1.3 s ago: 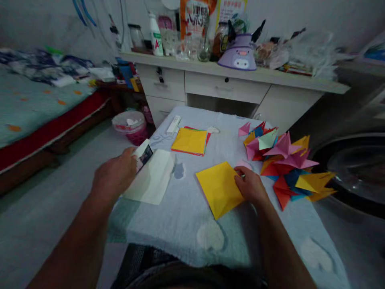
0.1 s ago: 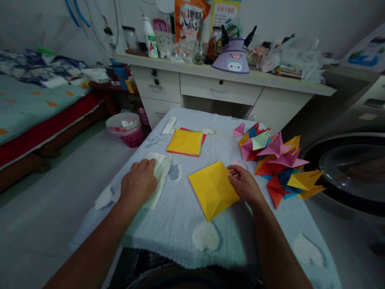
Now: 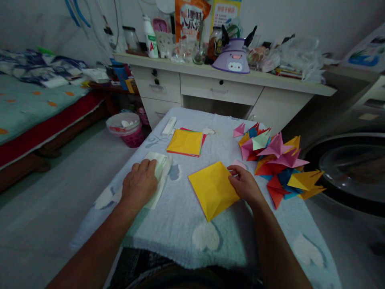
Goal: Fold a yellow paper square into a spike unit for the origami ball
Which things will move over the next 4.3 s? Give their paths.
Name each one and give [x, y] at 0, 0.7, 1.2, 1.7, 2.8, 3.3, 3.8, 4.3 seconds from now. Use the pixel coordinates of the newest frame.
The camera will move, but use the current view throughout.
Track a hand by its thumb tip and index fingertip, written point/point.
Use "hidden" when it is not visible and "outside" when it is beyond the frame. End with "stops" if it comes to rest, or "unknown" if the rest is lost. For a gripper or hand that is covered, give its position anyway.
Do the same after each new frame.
yellow origami paper square: [214, 189] [214, 189] [215, 185] [213, 175] [211, 174] [211, 171] [210, 173] [209, 178]
white folded paper wrapper: [153, 178] [144, 180] stops
left hand: [151, 174]/[155, 164] [173, 177]/[174, 165] [201, 173]/[200, 165] [198, 167]/[194, 162] [196, 166]/[191, 163] [195, 166]/[192, 162] [194, 168]/[192, 161] [192, 173]/[193, 163]
right hand: [229, 177]/[226, 170] [228, 176]/[226, 169] [230, 173]/[229, 166] [229, 172]/[229, 167] [231, 169]/[231, 164] [231, 170]/[231, 164] [238, 181]/[227, 164] [224, 189]/[216, 183]

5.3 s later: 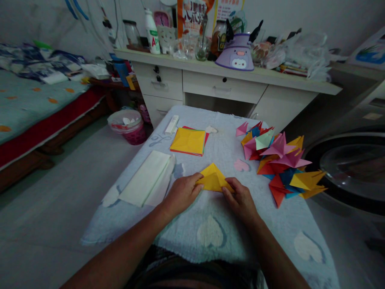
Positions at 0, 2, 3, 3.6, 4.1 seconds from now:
left hand: [203, 186]/[206, 182] [202, 190]/[204, 188] [199, 181]/[201, 170] [217, 205]/[221, 190] [218, 210]/[221, 188]
right hand: [223, 188]/[222, 184] [227, 196]/[222, 182] [229, 187]/[231, 178] stops

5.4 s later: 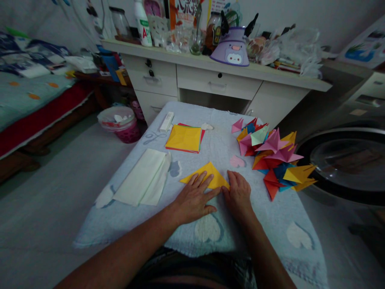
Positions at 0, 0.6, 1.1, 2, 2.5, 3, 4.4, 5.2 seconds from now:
yellow origami paper square: [209, 177] [210, 178] [209, 178] [208, 176] [209, 177] [209, 178] [209, 177] [210, 187]
left hand: [216, 211]/[222, 189] [202, 211]/[208, 186] [190, 217]/[186, 184] [208, 207]/[209, 188] [204, 206]/[204, 187] [188, 204]/[186, 187] [190, 189]/[195, 172] [196, 203]/[195, 205]
right hand: [225, 186]/[228, 172] [226, 185]/[227, 171] [226, 185]/[229, 172] [218, 184]/[224, 168] [222, 185]/[230, 167] [238, 189]/[245, 171] [220, 176]/[217, 173] [234, 201]/[221, 190]

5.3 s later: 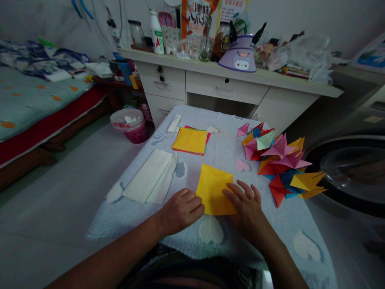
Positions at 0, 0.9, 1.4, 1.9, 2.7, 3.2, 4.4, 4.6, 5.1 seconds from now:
yellow origami paper square: [215, 191] [212, 188] [207, 188] [208, 188] [211, 191] [208, 188] [210, 189] [208, 186] [207, 182]
left hand: [202, 207]/[200, 210] [197, 196]/[206, 194] [201, 205]/[206, 202] [196, 198]/[204, 195] [199, 199]/[202, 196] [183, 199]/[201, 195] [197, 197]/[199, 200] [196, 197]/[198, 200] [192, 193]/[199, 184]
right hand: [235, 210]/[224, 193] [234, 206]/[223, 192] [225, 203]/[215, 192] [223, 202]/[216, 198] [231, 204]/[225, 205] [230, 197]/[223, 191] [220, 196]/[212, 191] [224, 193]/[218, 192] [223, 183]/[225, 185]

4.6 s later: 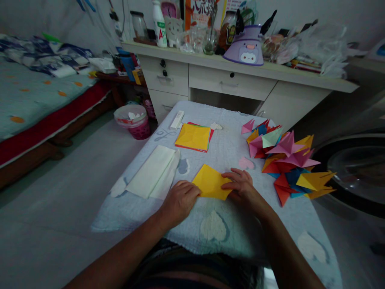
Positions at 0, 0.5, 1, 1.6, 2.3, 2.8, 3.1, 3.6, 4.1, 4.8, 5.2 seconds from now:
yellow origami paper square: [211, 183] [210, 179] [208, 178] [208, 179] [208, 181] [207, 180] [205, 180] [212, 172] [215, 179] [214, 183] [216, 175]
left hand: [199, 194]/[201, 197] [194, 190]/[201, 181] [201, 197]/[209, 192] [191, 202]/[199, 196] [177, 205]/[185, 200] [178, 204]/[183, 198] [187, 201]/[189, 178] [188, 197]/[201, 178] [199, 187]/[205, 184] [199, 190]/[207, 185] [203, 184]/[204, 182]
right hand: [227, 190]/[221, 189] [226, 180]/[227, 183] [216, 184]/[214, 183] [211, 186]/[220, 172] [237, 182]/[241, 167] [223, 178]/[221, 164] [211, 171]/[207, 157] [235, 174]/[230, 176] [241, 189]/[239, 189] [226, 194]/[218, 188] [230, 188]/[226, 187]

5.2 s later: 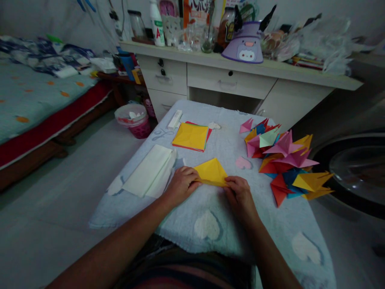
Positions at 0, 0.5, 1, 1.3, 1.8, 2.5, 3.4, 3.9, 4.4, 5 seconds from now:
left hand: [199, 183]/[200, 182] [199, 178]/[195, 177] [197, 176]/[193, 177] [196, 176]/[193, 177] [196, 177]/[196, 170] [204, 192]/[213, 187] [195, 192]/[199, 186] [192, 193]/[191, 185] [190, 192]/[189, 185] [188, 191]/[187, 185]
right hand: [226, 187]/[222, 187] [227, 184]/[226, 188] [227, 183]/[229, 187] [227, 183]/[228, 187] [227, 183]/[229, 183] [229, 184]/[231, 182] [208, 181]/[219, 169] [211, 181]/[222, 167] [233, 186]/[245, 172] [244, 189]/[249, 174]

